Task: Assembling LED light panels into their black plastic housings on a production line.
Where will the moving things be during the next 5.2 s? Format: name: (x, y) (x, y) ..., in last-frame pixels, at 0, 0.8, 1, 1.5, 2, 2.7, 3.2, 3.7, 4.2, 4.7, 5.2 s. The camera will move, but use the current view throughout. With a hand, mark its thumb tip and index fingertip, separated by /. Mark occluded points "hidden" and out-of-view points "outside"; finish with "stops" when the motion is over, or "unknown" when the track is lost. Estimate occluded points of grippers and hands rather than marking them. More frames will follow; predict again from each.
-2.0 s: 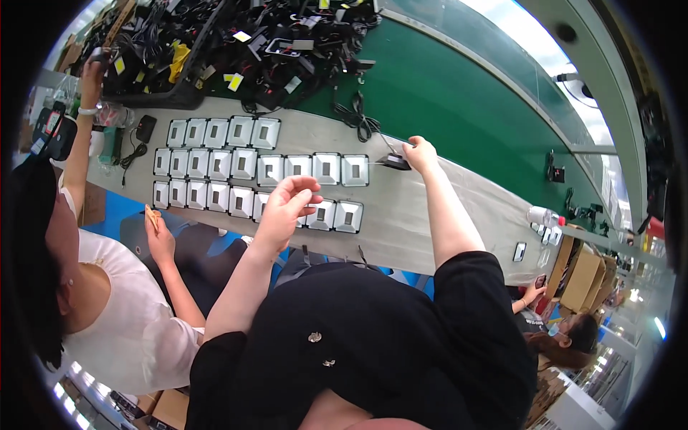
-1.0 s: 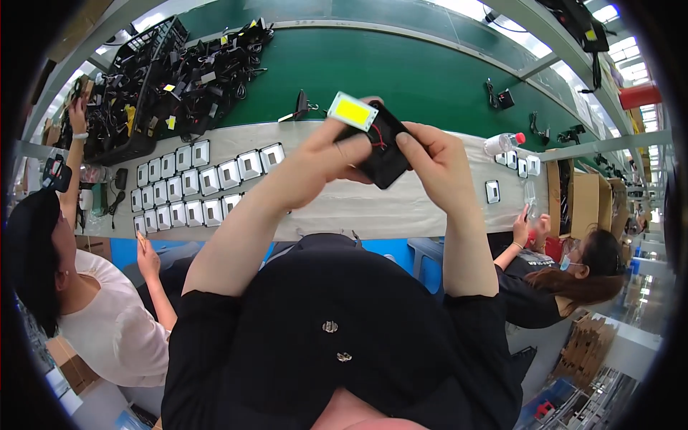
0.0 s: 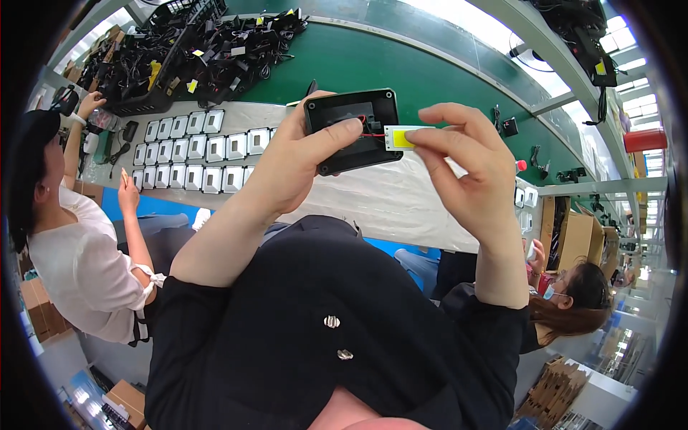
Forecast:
black lamp housing with wired LED panel and cord: (354, 130) (364, 155) (369, 158) (397, 169) (397, 181) (400, 156) (408, 141) (408, 116) (421, 138) (445, 167) (437, 150)
left hand: (354, 120)/(354, 111) (372, 142)/(372, 131) (382, 148)/(376, 134) (376, 208)/(393, 126) (376, 232)/(399, 148) (382, 160)/(391, 117) (402, 139)/(405, 109) (403, 117)/(394, 87) (431, 146)/(419, 85) (458, 177)/(471, 125) (428, 164)/(436, 100)
right hand: (424, 151)/(426, 136) (422, 176)/(414, 166) (434, 188)/(428, 172) (420, 191)/(419, 180) (411, 203)/(409, 191) (437, 170)/(445, 131) (415, 145)/(418, 151) (421, 117)/(424, 94) (419, 130)/(419, 106) (432, 163)/(439, 140) (477, 152)/(451, 112)

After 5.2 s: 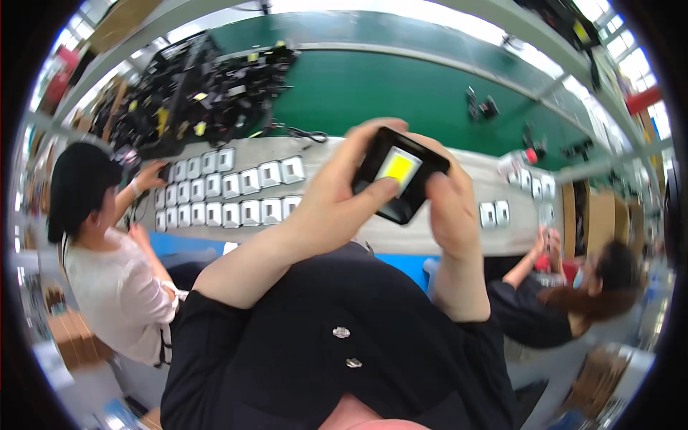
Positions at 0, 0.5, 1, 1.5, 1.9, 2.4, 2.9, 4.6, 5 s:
black lamp housing with wired LED panel and cord: (400, 175) (250, 123) hidden hidden hidden hidden hidden hidden hidden
black lamp housing with wired LED panel and cord: hidden hidden hidden (281, 115) (326, 134) (421, 176) (387, 180) (360, 233) (357, 241)
left hand: (393, 190)/(393, 126) (228, 204)/(233, 184) (187, 214)/(193, 207) (232, 161)/(251, 165) (306, 115)/(342, 126) (414, 196)/(412, 134) (370, 166)/(377, 148) (322, 258)/(352, 197) (326, 269)/(349, 196)
right hand: (438, 170)/(411, 134) (261, 148)/(270, 158) (198, 79)/(207, 74) (286, 102)/(286, 108) (325, 207)/(316, 192) (442, 180)/(443, 152) (443, 202)/(445, 183) (382, 250)/(358, 239) (381, 252)/(351, 242)

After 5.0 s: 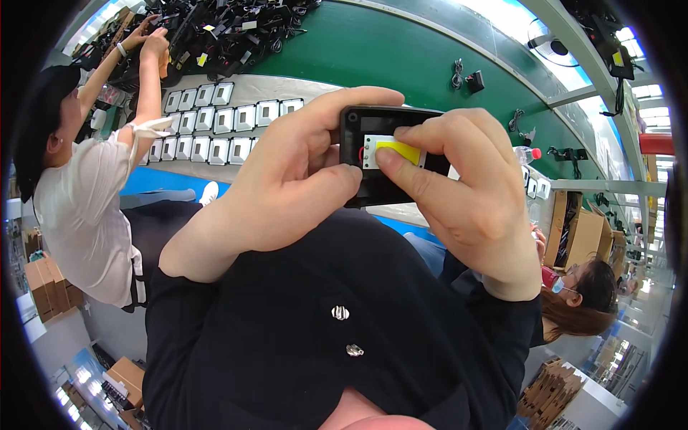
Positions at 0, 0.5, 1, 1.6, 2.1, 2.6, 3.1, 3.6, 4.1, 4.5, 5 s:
black lamp housing with wired LED panel and cord: (393, 155) (378, 121) (419, 122) (397, 76) hidden hidden hidden hidden hidden hidden hidden
black lamp housing with wired LED panel and cord: (475, 82) (475, 82) (475, 82) (475, 82) (475, 82) (475, 82) (467, 61) (458, 22) (299, 9) (189, 50) (160, 63)
left hand: (350, 183)/(392, 101) (366, 127)/(376, 73) (412, 127)/(418, 81) (256, 154)/(265, 126) (167, 148)/(178, 140) (213, 108)/(221, 106) (280, 118)/(284, 116) (373, 23)/(380, 29) (283, 20)/(299, 2) (184, 54)/(205, 30) (169, 53)/(175, 36)
right hand: (414, 179)/(388, 154) (397, 153)/(383, 119) (425, 112)/(425, 113) (402, 65)/(388, 69) outside (394, 50)/(411, 47) (449, 52)/(453, 59) (465, 39)/(467, 44) (388, 5)/outside (222, 22)/(194, 9) (194, 67)/(172, 50)

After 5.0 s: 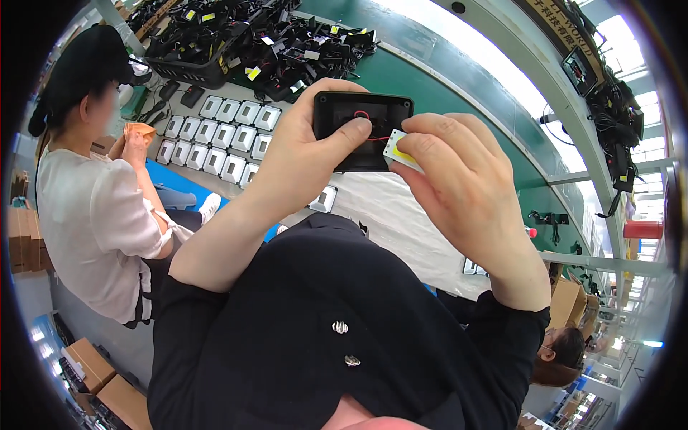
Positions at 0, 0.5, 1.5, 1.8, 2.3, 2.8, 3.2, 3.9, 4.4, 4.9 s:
black lamp housing with wired LED panel and cord: (362, 132) (379, 141) (408, 160) (409, 166) (411, 178) (401, 167) (422, 175) (434, 167) (452, 174) hidden
left hand: (368, 123)/(364, 97) (383, 135)/(387, 110) (386, 200)/(410, 120) (397, 208)/(412, 128) (416, 225)/(420, 139) (398, 182)/(418, 124) (422, 185)/(447, 142) (469, 198)/(456, 134) (453, 207)/(441, 160) (422, 110)/(436, 84)
right hand: (410, 170)/(413, 149) (438, 177)/(432, 166) (421, 184)/(420, 166) (426, 191)/(421, 173) (437, 205)/(430, 188) (432, 206)/(431, 183) (433, 183)/(433, 132) (474, 169)/(462, 145) (467, 166)/(461, 149) outside

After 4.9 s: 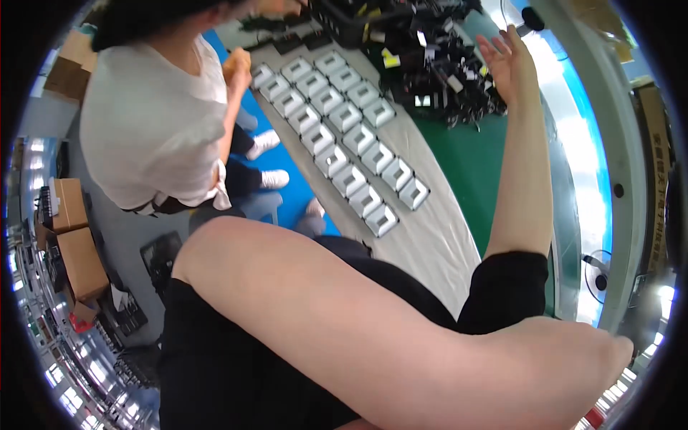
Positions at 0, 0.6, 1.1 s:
black lamp housing with wired LED panel and cord: hidden (452, 104) (465, 192)
left hand: (569, 362)/(584, 337) (415, 131)/(419, 121) (445, 188)/(446, 180)
right hand: (507, 34)/(492, 35) (454, 114)/(461, 108) (486, 230)/(485, 226)

